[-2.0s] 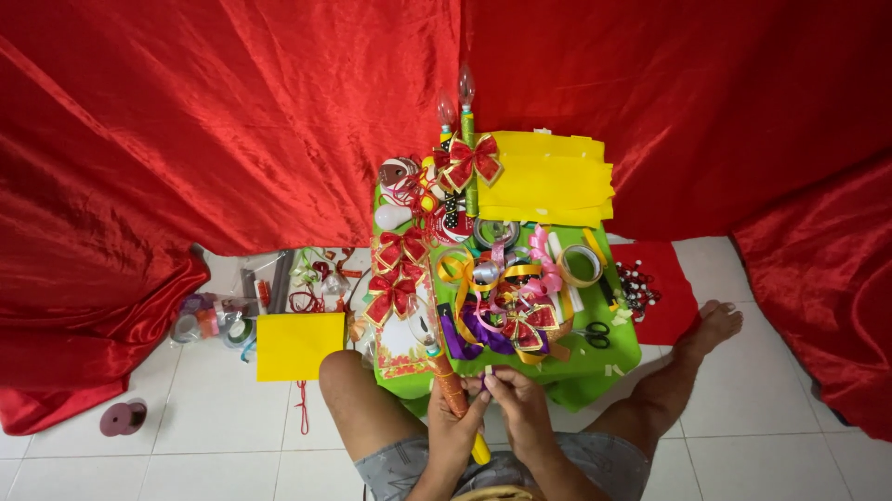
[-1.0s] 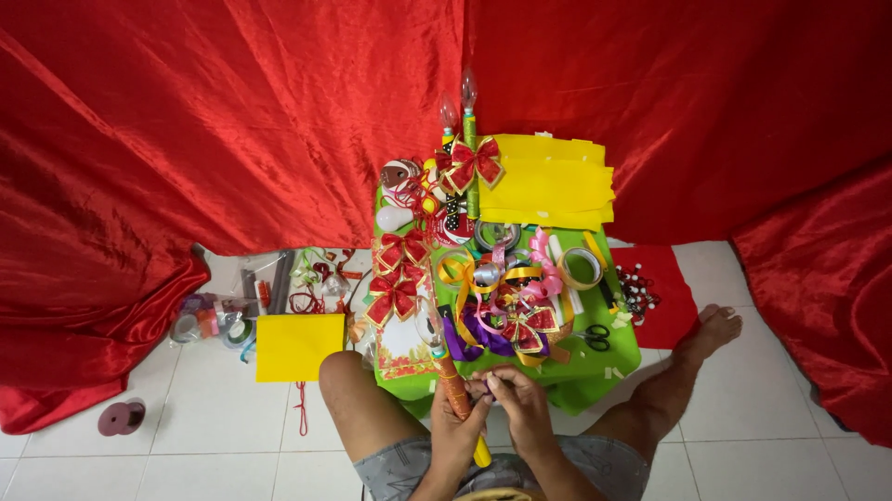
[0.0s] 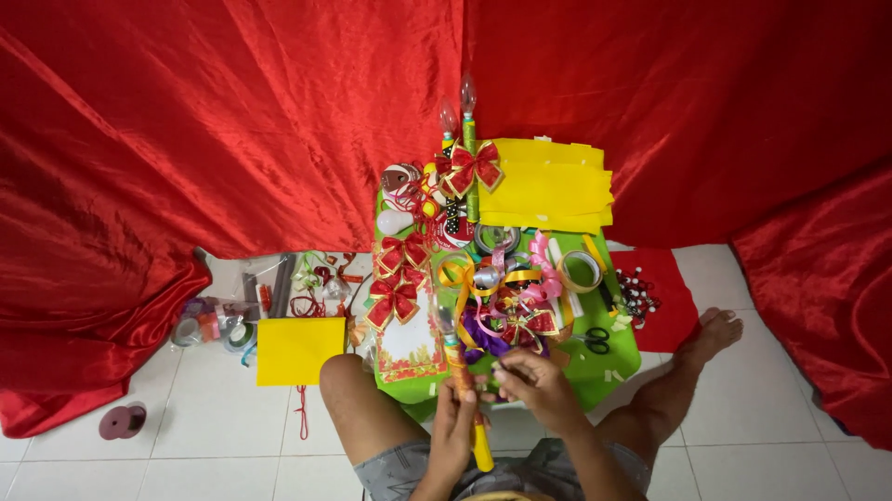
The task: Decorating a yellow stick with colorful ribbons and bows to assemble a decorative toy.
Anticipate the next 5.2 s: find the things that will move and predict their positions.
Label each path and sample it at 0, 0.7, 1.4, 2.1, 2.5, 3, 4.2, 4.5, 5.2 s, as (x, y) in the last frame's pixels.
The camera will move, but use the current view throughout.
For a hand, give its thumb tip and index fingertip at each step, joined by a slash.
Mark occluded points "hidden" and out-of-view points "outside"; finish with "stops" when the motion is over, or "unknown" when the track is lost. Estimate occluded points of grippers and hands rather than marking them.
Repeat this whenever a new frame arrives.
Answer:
yellow candle stick with bulb and orange wrap: (461, 380) (477, 383) (479, 383) (486, 386) (486, 389) (483, 385) (492, 374) stops
left hand: (471, 393)/(475, 381) (486, 405)/(482, 388) (489, 406)/(483, 387) (497, 405)/(466, 368) (499, 398)/(486, 362) (491, 393)/(482, 360) (492, 414)/(486, 380) stops
right hand: (500, 381)/(495, 371) (492, 372)/(491, 365) (490, 371)/(496, 355) (495, 371)/(503, 334) (494, 373)/(500, 340) (493, 371)/(502, 342) (513, 364)/(512, 330) (508, 356)/(499, 326) (510, 351)/(500, 342)

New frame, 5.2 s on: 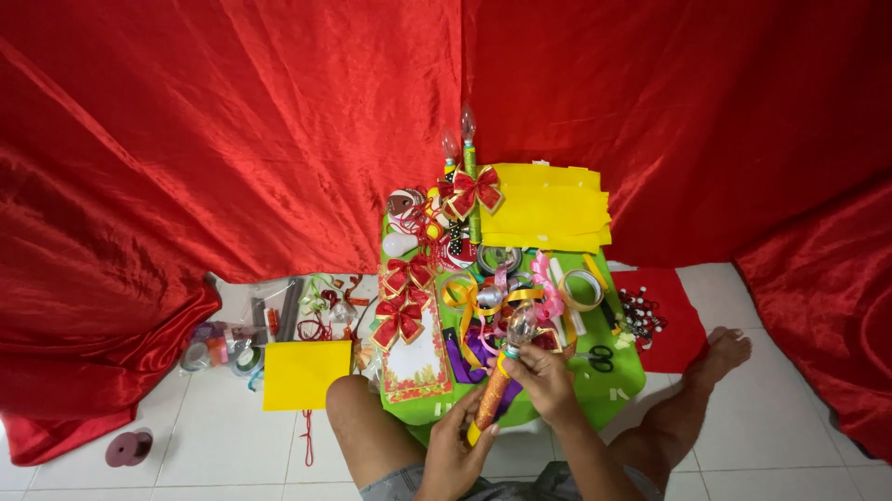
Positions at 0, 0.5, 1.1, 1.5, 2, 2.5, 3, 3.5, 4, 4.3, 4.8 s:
yellow candle stick with bulb and orange wrap: (496, 385) (497, 384) (484, 382) (485, 389) (495, 404) (495, 407) (489, 409) (490, 396) (485, 392) (488, 392) (497, 401)
purple satin ribbon: (510, 394) (515, 396) (505, 364) (503, 363) (503, 372) (493, 381) (487, 384) (491, 377) (491, 373) (492, 374) (499, 381)
left hand: (496, 431)/(485, 390) (492, 429)/(484, 403) (484, 428)/(479, 400) (479, 432)/(487, 409) (482, 444)/(507, 432) (463, 401)/(474, 387) (486, 406)/(470, 375) (498, 423)/(490, 393) (490, 415)/(487, 390) (495, 419)/(487, 389) (498, 429)/(500, 403)
right hand: (508, 367)/(499, 358) (511, 361)/(504, 346) (513, 365)/(509, 363) (513, 369)/(511, 367) (514, 379)/(514, 375) (505, 390)/(509, 385) (497, 390)/(501, 385) (504, 385)/(506, 380) (507, 382)/(507, 378) (508, 379)/(508, 377) (513, 385)/(513, 381)

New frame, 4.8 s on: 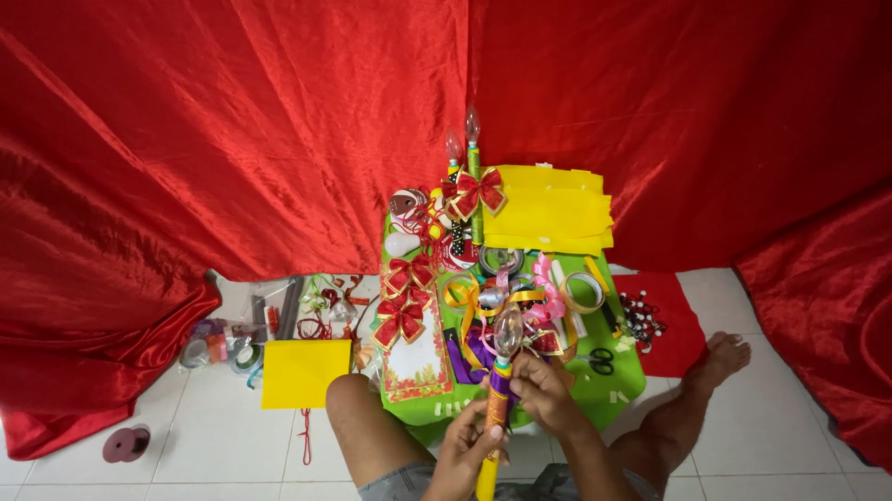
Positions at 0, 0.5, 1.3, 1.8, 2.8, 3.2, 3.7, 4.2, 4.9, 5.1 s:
yellow candle stick with bulb and orange wrap: (498, 404) (511, 413) (510, 425) (509, 399) (501, 386) (502, 393) (493, 405) (489, 412) stops
purple satin ribbon: (500, 383) (504, 391) (491, 407) (499, 375) (502, 366) (504, 372) (488, 391) (482, 401) stops
left hand: (499, 431)/(501, 406) (468, 399)/(476, 400) (488, 410)/(490, 395) (481, 408)/(488, 383) (507, 432)/(503, 403) (501, 441)/(511, 411) (473, 402)/(475, 383) (469, 398)/(467, 380) (460, 393)/(472, 380) (469, 399)/(472, 380)
right hand: (514, 388)/(514, 383) (516, 383)/(510, 383) (499, 395)/(495, 399) (513, 377)/(509, 376) (515, 373)/(516, 372) (516, 378)/(520, 376) (498, 397)/(504, 391) (484, 407)/(493, 399) stops

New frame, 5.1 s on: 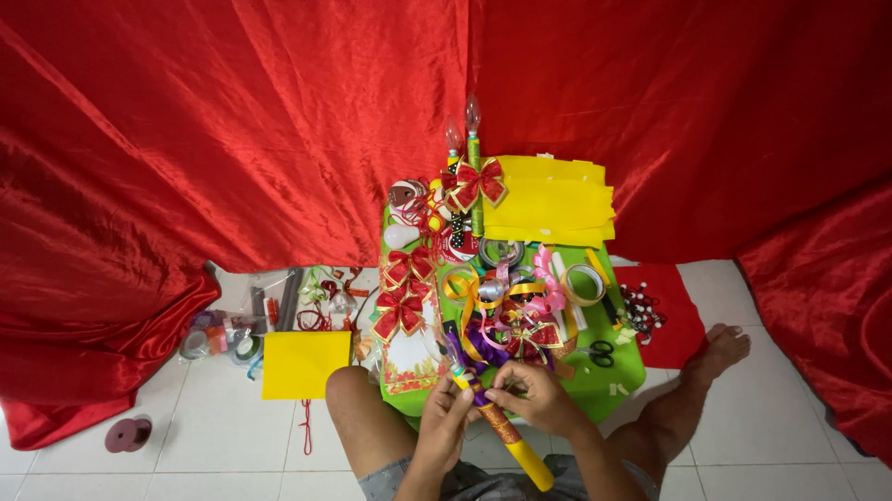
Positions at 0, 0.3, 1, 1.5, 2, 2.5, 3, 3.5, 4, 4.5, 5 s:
yellow candle stick with bulb and orange wrap: (489, 411) (489, 411) (491, 411) (489, 406) (492, 403) (489, 406) (484, 406) (486, 398) (494, 363) (497, 355) (490, 353)
purple satin ribbon: (479, 394) (481, 394) (484, 394) (487, 392) (484, 391) (481, 390) (478, 391) (479, 384) (494, 346) stops
left hand: (470, 392)/(473, 372) (472, 392)/(476, 372) (467, 389)/(478, 369) (468, 389)/(474, 371) (468, 388)/(475, 366) (463, 384)/(471, 367) (460, 384)/(470, 362) (468, 387)/(473, 372) (512, 417)/(489, 380) (499, 415)/(506, 410) (488, 412)/(497, 409)
right hand: (491, 398)/(496, 393) (493, 398)/(498, 393) (498, 391)/(499, 387) (503, 387)/(502, 380) (495, 387)/(494, 383) (491, 389)/(487, 386) (491, 393)/(493, 392) (489, 390)/(490, 387) (503, 358)/(504, 357) (511, 355)/(512, 351) (516, 361)/(515, 363)

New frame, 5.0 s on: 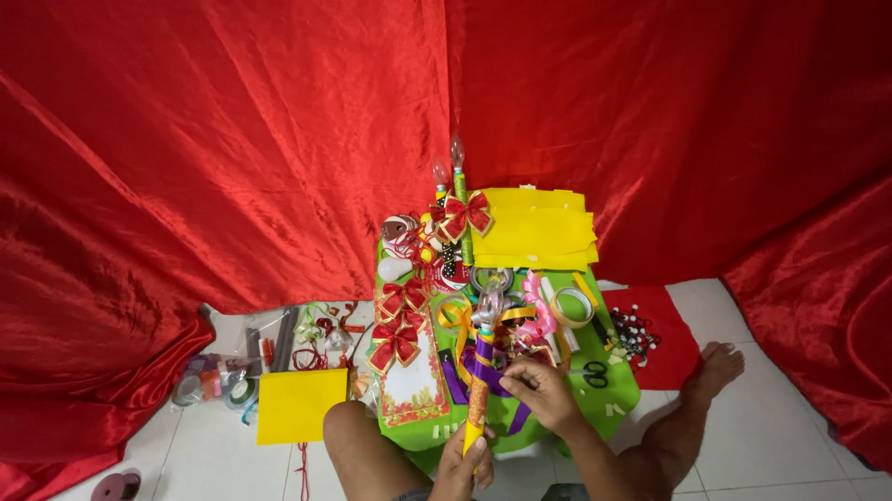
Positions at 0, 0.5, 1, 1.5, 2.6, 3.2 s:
left hand: (481, 438)/(490, 434) (481, 438)/(490, 432) (481, 446)/(498, 442) (479, 452)/(499, 455) (489, 438)/(506, 442) (481, 443)/(502, 450)

